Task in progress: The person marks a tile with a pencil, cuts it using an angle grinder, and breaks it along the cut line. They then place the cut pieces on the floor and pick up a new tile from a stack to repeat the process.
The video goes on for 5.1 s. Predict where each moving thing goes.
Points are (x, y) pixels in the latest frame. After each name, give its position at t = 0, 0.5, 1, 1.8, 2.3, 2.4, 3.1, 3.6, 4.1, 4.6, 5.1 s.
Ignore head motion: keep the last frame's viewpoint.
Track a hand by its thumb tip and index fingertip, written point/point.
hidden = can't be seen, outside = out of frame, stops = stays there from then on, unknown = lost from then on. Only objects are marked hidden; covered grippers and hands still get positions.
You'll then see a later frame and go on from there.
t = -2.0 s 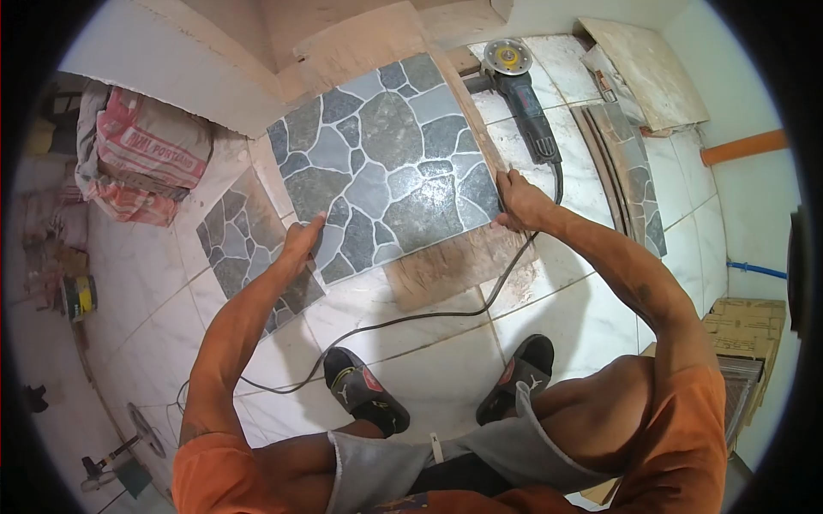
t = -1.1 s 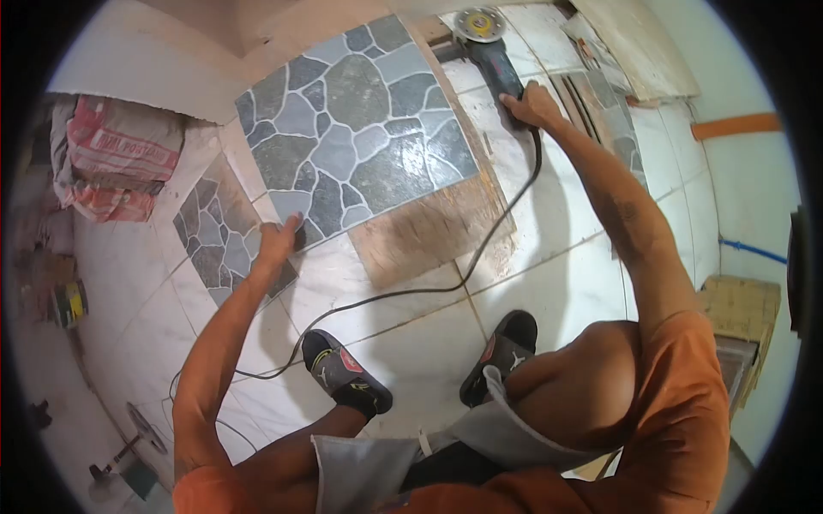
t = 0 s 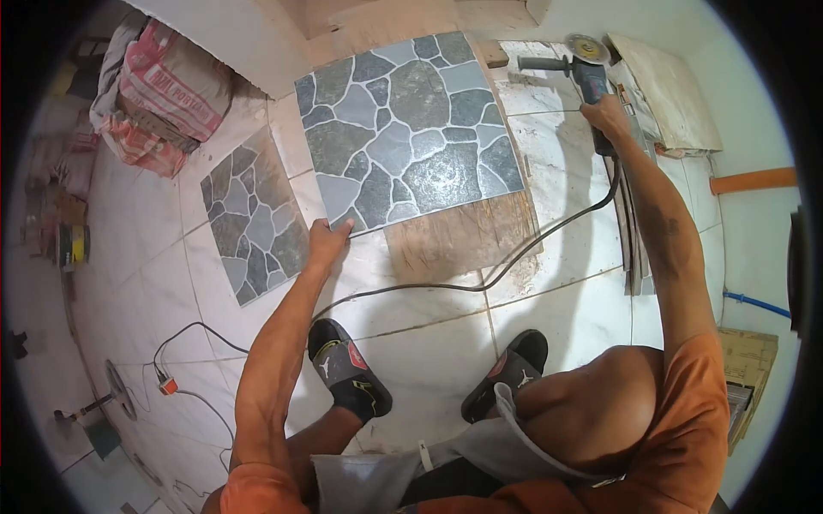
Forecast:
large gray stone-pattern tile: (405, 131) (394, 144) stops
corded angle grinder: (592, 84) (579, 104) (468, 94) (438, 85) (381, 67) (389, 62) (394, 52) stops
left hand: (351, 222)/(337, 223) (342, 169)/(317, 159) (409, 83)/(373, 43) (384, 57)/(397, 60) (406, 64)/(398, 73) (416, 67)/(405, 76) (412, 53)/(404, 68) stops
right hand: (586, 108)/(599, 113) (572, 105)/(571, 122) (457, 107)/(459, 122) (421, 86)/(414, 99) (384, 126)/(419, 112) (385, 116)/(419, 107) (382, 90)/(412, 92) stops

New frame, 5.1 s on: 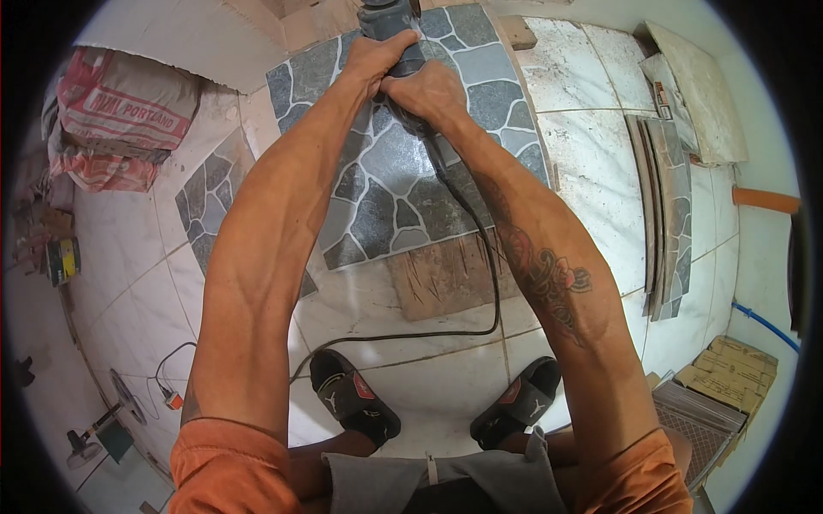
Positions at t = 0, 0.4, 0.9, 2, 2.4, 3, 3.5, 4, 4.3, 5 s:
corded angle grinder: (392, 31) (393, 32) (393, 36) (395, 42) (397, 45) (398, 48) (401, 54) (403, 60) (404, 62) (410, 73)
left hand: (419, 35)/(406, 48) (421, 37)/(407, 50) (426, 39)/(410, 55) (426, 50)/(413, 61) unknown
right hand: (380, 82)/(420, 85) (382, 85)/(422, 88) (390, 93)/(421, 89) (393, 103)/(425, 99) (394, 105)/(427, 102) (395, 112)/(432, 104) (398, 119)/(434, 112) (396, 122)/(437, 121) (403, 130)/(442, 119) (411, 144)/(445, 132)

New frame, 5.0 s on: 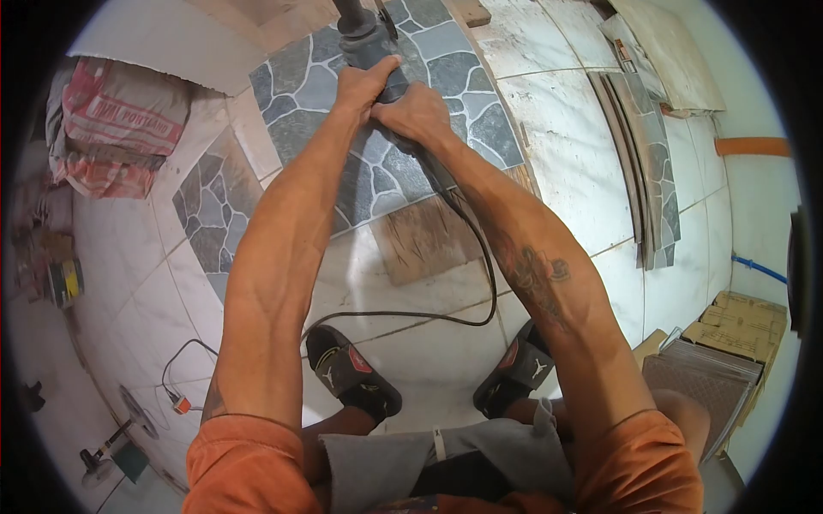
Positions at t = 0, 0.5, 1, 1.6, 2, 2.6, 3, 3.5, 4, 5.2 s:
corded angle grinder: (372, 53) (373, 56) (375, 59) (379, 65) (381, 69) (384, 74) (385, 77) (388, 81) (391, 84) (396, 96)
left hand: (400, 57)/(392, 73) (402, 62)/(395, 70) (404, 67)/(396, 77) (408, 72)/(399, 84) (411, 78)/(399, 91) (414, 85)/(407, 92) (416, 88)/(409, 96) (417, 92)/(410, 102) (419, 96)/(412, 106) (427, 108)/(419, 115)
right hand: (377, 111)/(410, 101) (381, 114)/(410, 106) (381, 120)/(413, 111) (388, 128)/(419, 120) (390, 135)/(420, 125) (392, 137)/(424, 129) (392, 142)/(427, 131) (394, 146)/(427, 135) (399, 151)/(432, 139) (403, 161)/(437, 150)

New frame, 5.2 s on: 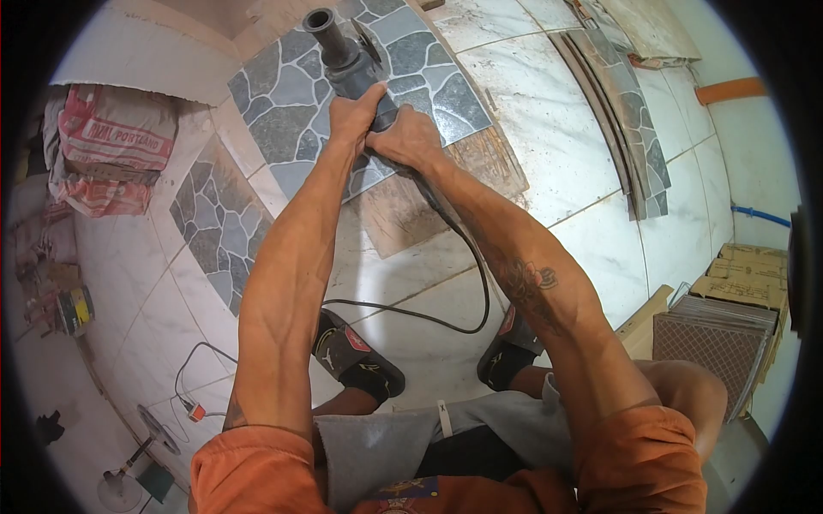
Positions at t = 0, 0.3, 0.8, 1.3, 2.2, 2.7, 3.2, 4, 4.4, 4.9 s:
corded angle grinder: (356, 80) (358, 81) (359, 84) (362, 87) (343, 84) (351, 81) (337, 82) (369, 90) stops
left hand: (385, 85)/(380, 93) (386, 88)/(381, 97) (387, 91)/(383, 101) (390, 95)/(386, 107) (315, 98)/(299, 77) (326, 87)/(308, 56) (305, 85)/(291, 60) (399, 97)/(388, 105) (397, 101)/(387, 114) (397, 101)/(390, 117)
right hand: (369, 137)/(403, 123) (370, 139)/(404, 125) (372, 142)/(407, 128) (376, 147)/(408, 132) (353, 140)/(390, 116) (359, 138)/(401, 116) (338, 133)/(377, 115) (382, 151)/(416, 131) stops

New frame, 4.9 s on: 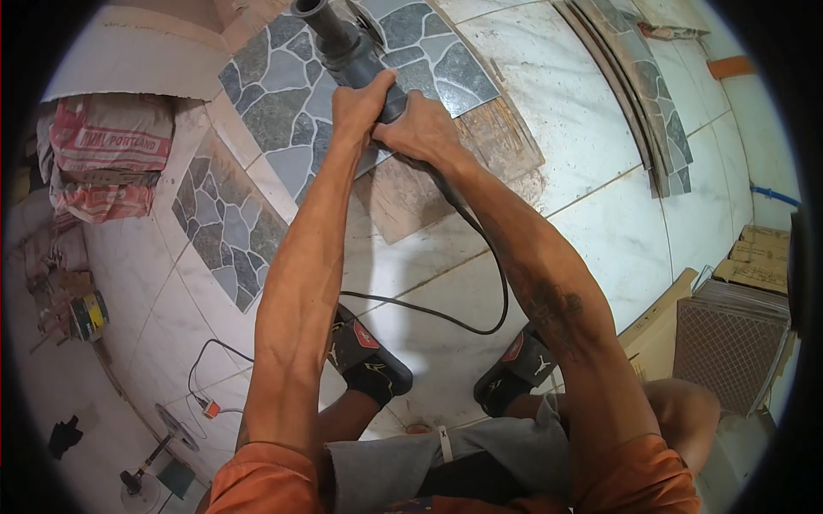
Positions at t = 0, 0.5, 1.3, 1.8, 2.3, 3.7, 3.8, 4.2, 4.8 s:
corded angle grinder: (358, 68) (358, 67) (359, 69) (360, 72) (363, 74) (370, 83) (370, 85) (372, 86) (375, 91)
left hand: (391, 73)/(386, 92) (392, 74)/(384, 93) (392, 76)/(386, 93) (395, 78)/(389, 96) (397, 82)/(390, 100) (405, 92)/(397, 111) (405, 93)/(398, 110) (406, 95)/(398, 112) (409, 100)/(397, 118)
right hand: (374, 130)/(413, 109) (381, 130)/(414, 109) (378, 133)/(413, 112) (381, 135)/(416, 115) (386, 141)/(418, 118) (392, 151)/(424, 130) (394, 152)/(426, 130) (395, 156)/(427, 133) (400, 160)/(430, 141)

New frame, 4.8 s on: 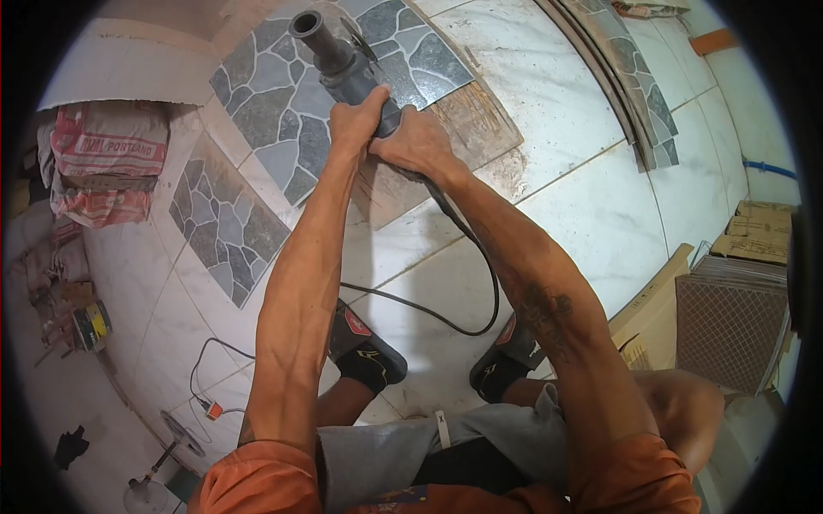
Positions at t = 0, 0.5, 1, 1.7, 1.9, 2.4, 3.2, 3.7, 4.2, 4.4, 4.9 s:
corded angle grinder: (352, 84) (354, 86) (358, 88) (361, 92) (363, 94) (365, 96) (369, 102) (373, 106) (375, 109) stops
left hand: (384, 90)/(376, 108) (389, 93)/(381, 110) (390, 95)/(382, 112) (395, 99)/(388, 115) (399, 101)/(390, 117) (399, 105)/(390, 123) (404, 111)/(395, 127) (408, 114)/(398, 131) (411, 117)/(403, 136) stops
right hand: (378, 145)/(407, 127) (381, 148)/(409, 130) (382, 152)/(410, 133) (387, 157)/(415, 137) (388, 159)/(415, 138) (392, 162)/(419, 139) (397, 169)/(419, 147) (399, 172)/(423, 147) (401, 177)/(429, 153) (405, 180)/(429, 155) (408, 183)/(432, 161)

